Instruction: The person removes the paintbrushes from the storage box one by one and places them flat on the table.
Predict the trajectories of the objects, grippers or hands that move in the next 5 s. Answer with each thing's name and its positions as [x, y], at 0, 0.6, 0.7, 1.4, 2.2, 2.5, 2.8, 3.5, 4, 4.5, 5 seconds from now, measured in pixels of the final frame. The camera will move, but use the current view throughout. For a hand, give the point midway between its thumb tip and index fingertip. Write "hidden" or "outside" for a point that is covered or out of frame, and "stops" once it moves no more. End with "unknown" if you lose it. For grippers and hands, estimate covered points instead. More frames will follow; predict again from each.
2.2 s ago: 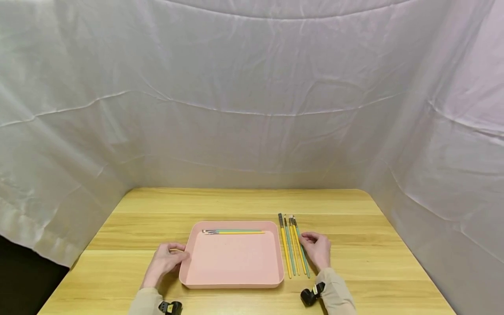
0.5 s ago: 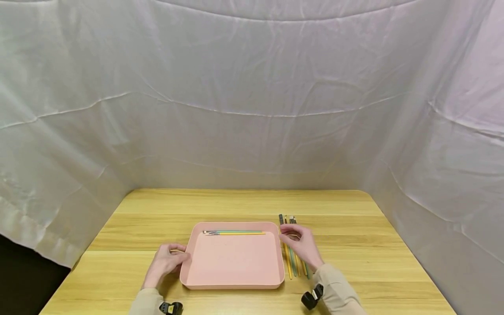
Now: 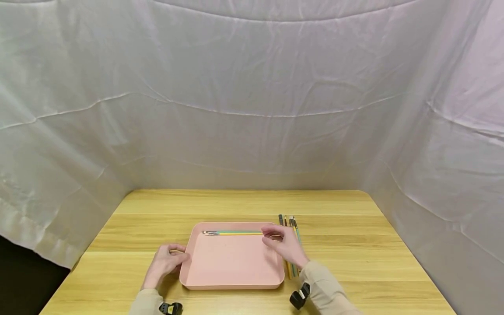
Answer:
right hand: [264, 235] [243, 237] [241, 237] [232, 233] [229, 234] [229, 235] [229, 235] [229, 238] [237, 238] stops

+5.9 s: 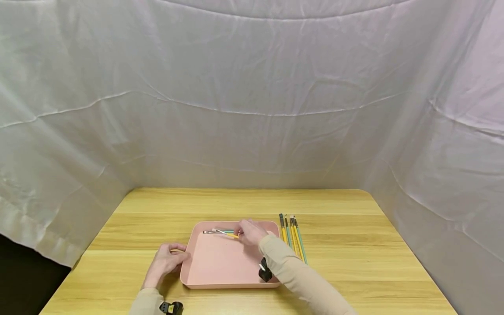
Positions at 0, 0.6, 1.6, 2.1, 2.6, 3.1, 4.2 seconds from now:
yellow fine-tip paintbrush: [239, 239] [244, 237] [256, 232] [266, 231] [278, 230] [288, 230] [305, 237]
right hand: [241, 237] [245, 237] [254, 232] [265, 229] [277, 227] [288, 227] [305, 232]

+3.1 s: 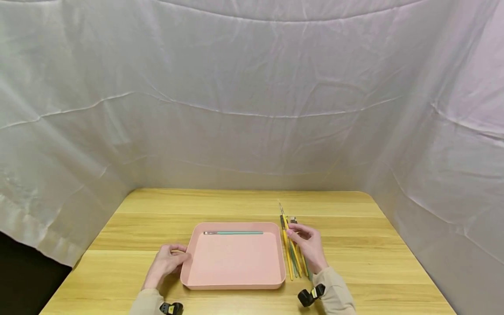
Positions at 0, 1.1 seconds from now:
yellow fine-tip paintbrush: [289, 232] [306, 239]
right hand: [289, 229] [306, 234]

